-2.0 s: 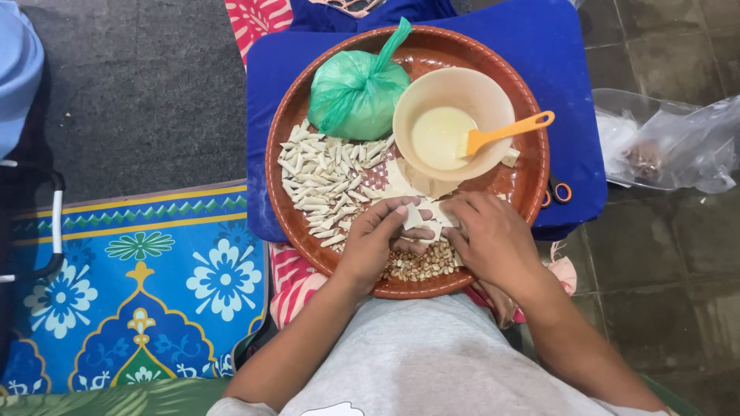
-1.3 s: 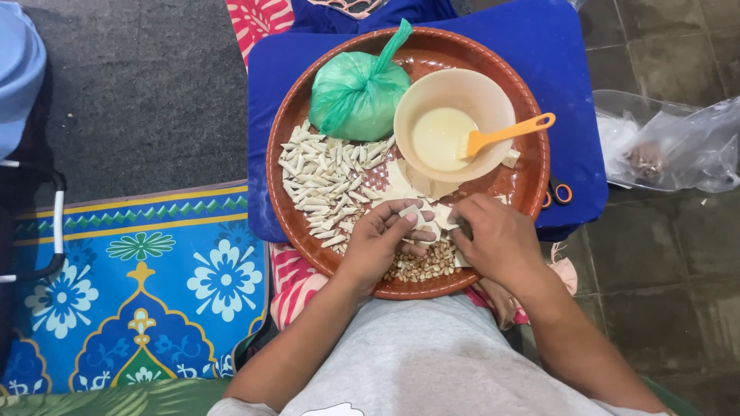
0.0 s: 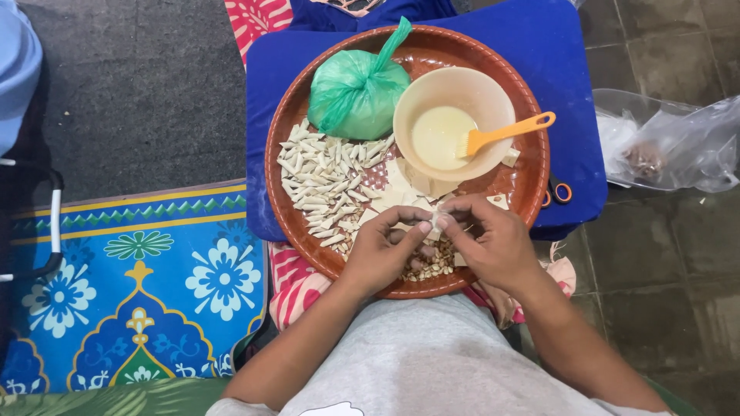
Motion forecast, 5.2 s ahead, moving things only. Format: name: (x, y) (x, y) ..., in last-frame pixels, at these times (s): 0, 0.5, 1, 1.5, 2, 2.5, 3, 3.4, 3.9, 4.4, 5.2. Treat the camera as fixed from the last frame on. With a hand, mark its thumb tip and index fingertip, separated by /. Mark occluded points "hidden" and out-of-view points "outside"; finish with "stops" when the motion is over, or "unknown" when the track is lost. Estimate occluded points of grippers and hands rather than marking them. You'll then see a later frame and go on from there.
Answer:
small square pastry wrapper: (436, 224) (431, 225) (434, 225) (426, 225) (426, 225) (421, 223) (419, 222) (417, 221) (415, 220) (385, 211) (381, 213)
left hand: (427, 230)/(429, 220) (426, 229)/(427, 215) (425, 229)/(421, 200) (430, 232)/(423, 199) (428, 231)/(426, 206) (416, 218)/(428, 208) (407, 212)/(433, 212) (409, 212)/(441, 233) (403, 207)/(434, 221) (367, 191)/(399, 208) (361, 190)/(392, 210)
right hand: (442, 222)/(440, 212) (436, 214)/(434, 209) (443, 206)/(443, 204) (427, 226)/(426, 221) (430, 225)/(428, 219) (429, 230)/(423, 225) (417, 244)/(418, 241) (416, 240)/(416, 237) (416, 237)/(418, 228) (420, 244)/(416, 227) (421, 258)/(427, 251)

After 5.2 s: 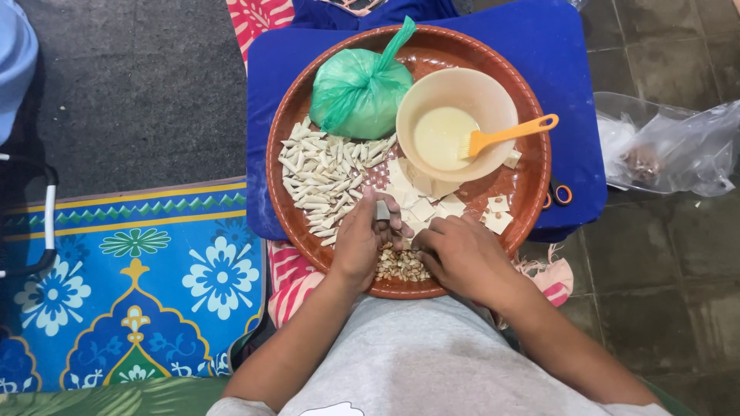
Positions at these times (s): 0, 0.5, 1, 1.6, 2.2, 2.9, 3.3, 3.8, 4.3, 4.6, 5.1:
small square pastry wrapper: (383, 210) (385, 211) (386, 211) (384, 209) (384, 208) (393, 211) (404, 211) (408, 211) (415, 210) (418, 211) (422, 210)
left hand: (363, 187)/(394, 208) (366, 189)/(397, 210) (367, 187)/(397, 210) (368, 188)/(394, 204) (371, 188)/(394, 200) (387, 204)/(405, 198) (402, 212)/(418, 188) (404, 210)/(416, 189) (410, 215)/(413, 201) stops
right hand: (421, 256)/(428, 250) (422, 251)/(428, 244) (419, 262)/(422, 254) (413, 280)/(421, 277) (418, 280)/(426, 269) (428, 259)/(428, 251) (420, 227)/(418, 218) (421, 224)/(421, 221) (422, 220)/(420, 216) (423, 219)/(420, 215) (429, 215)/(425, 211)

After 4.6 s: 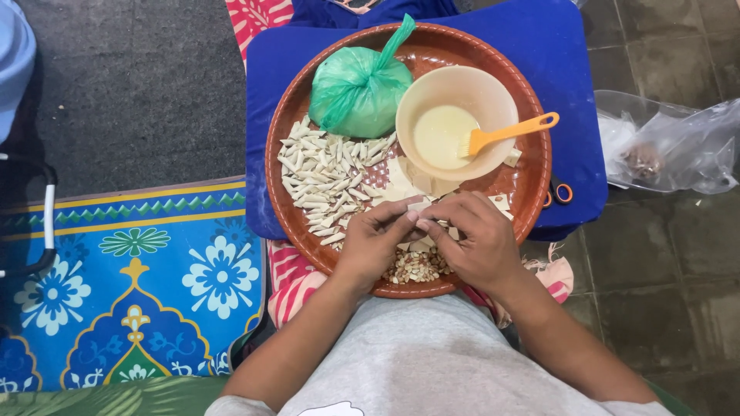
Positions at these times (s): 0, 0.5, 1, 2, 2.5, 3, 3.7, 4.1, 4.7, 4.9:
orange pastry brush: (509, 132) (509, 132) (509, 132) (509, 132) (509, 132) (509, 132) (509, 132) (509, 129) (492, 146) (504, 144)
small square pastry wrapper: (419, 209) (422, 209) (424, 219) (420, 225) (423, 224) (405, 217) (386, 205) (395, 190) (421, 150) (434, 139)
left hand: (414, 215)/(415, 203) (416, 214)/(416, 205) (418, 218)/(419, 211) (413, 220)/(416, 213) (417, 221)/(422, 211) (400, 216)/(406, 205) (381, 207)/(384, 192) (385, 194)/(388, 179) (414, 150)/(412, 126) (422, 138)/(419, 110)
right hand: (423, 217)/(420, 214) (429, 214)/(426, 210) (427, 220)/(439, 201) (468, 215)/(493, 173) unknown

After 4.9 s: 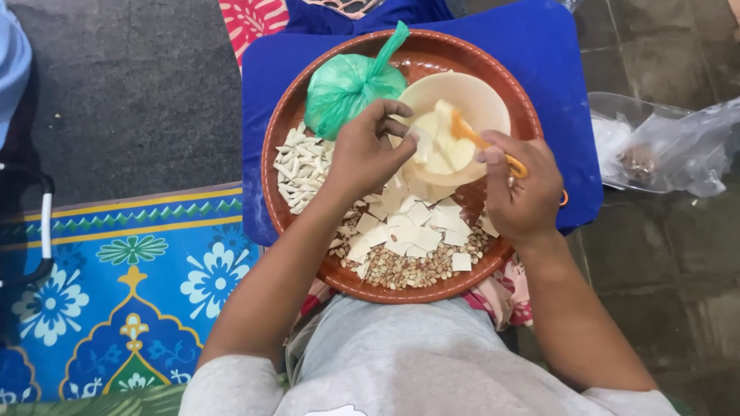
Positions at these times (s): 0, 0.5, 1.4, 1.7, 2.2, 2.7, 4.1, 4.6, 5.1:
orange pastry brush: (482, 143) (489, 152) (478, 164) (473, 163) (480, 154) (477, 164) (473, 152) stops
small square pastry wrapper: (421, 146) (431, 144) (424, 136) (424, 134) (429, 137) (426, 135) (417, 204) stops
left hand: (410, 144)/(406, 120) (416, 146)/(412, 120) (415, 134)/(407, 100) (416, 134)/(408, 102) (418, 137)/(412, 105) (416, 134)/(409, 103) (412, 205)/(399, 184) stops
right hand: (492, 151)/(481, 136) (493, 167)/(484, 146) (485, 170)/(473, 156) (479, 170)/(470, 157) (488, 162)/(476, 149) (484, 166)/(474, 157) (426, 212)/(413, 183) (431, 216)/(418, 188) (434, 217)/(426, 196)

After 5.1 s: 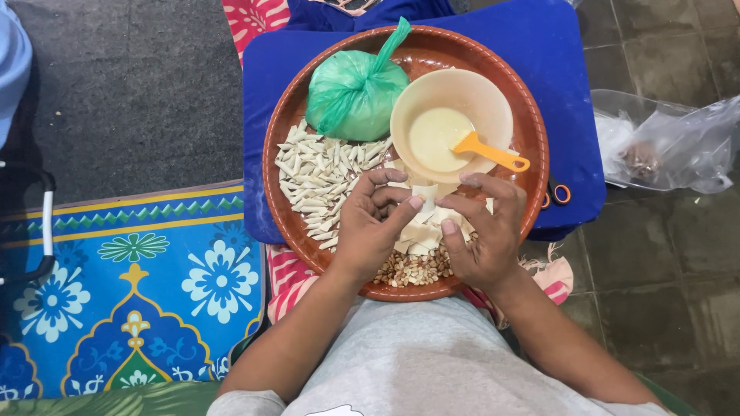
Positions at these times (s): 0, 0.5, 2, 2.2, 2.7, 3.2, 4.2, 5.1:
left hand: (417, 203)/(401, 182) (421, 208)/(407, 186) (423, 210)/(410, 194) stops
right hand: (445, 223)/(436, 199) (442, 222)/(442, 190) (424, 216)/(430, 202) stops

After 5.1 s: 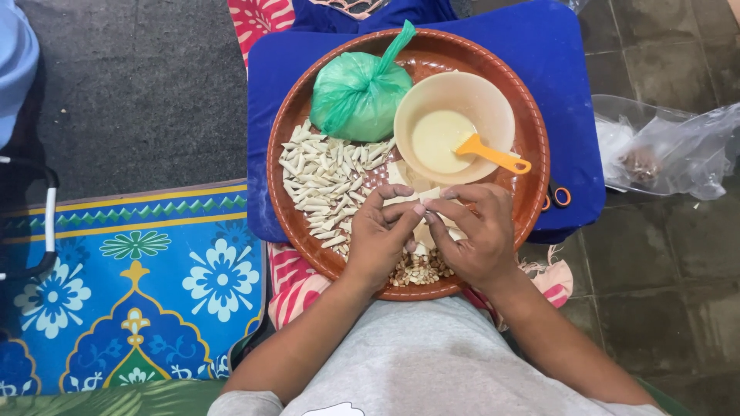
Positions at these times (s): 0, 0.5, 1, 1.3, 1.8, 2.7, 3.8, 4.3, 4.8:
left hand: (420, 210)/(409, 195) (420, 211)/(409, 195) (420, 211)/(408, 195) (419, 212)/(407, 196) (420, 209)/(405, 195) (418, 209)/(405, 195) (431, 216)/(430, 204) (433, 218)/(430, 204) (428, 214)/(428, 203)

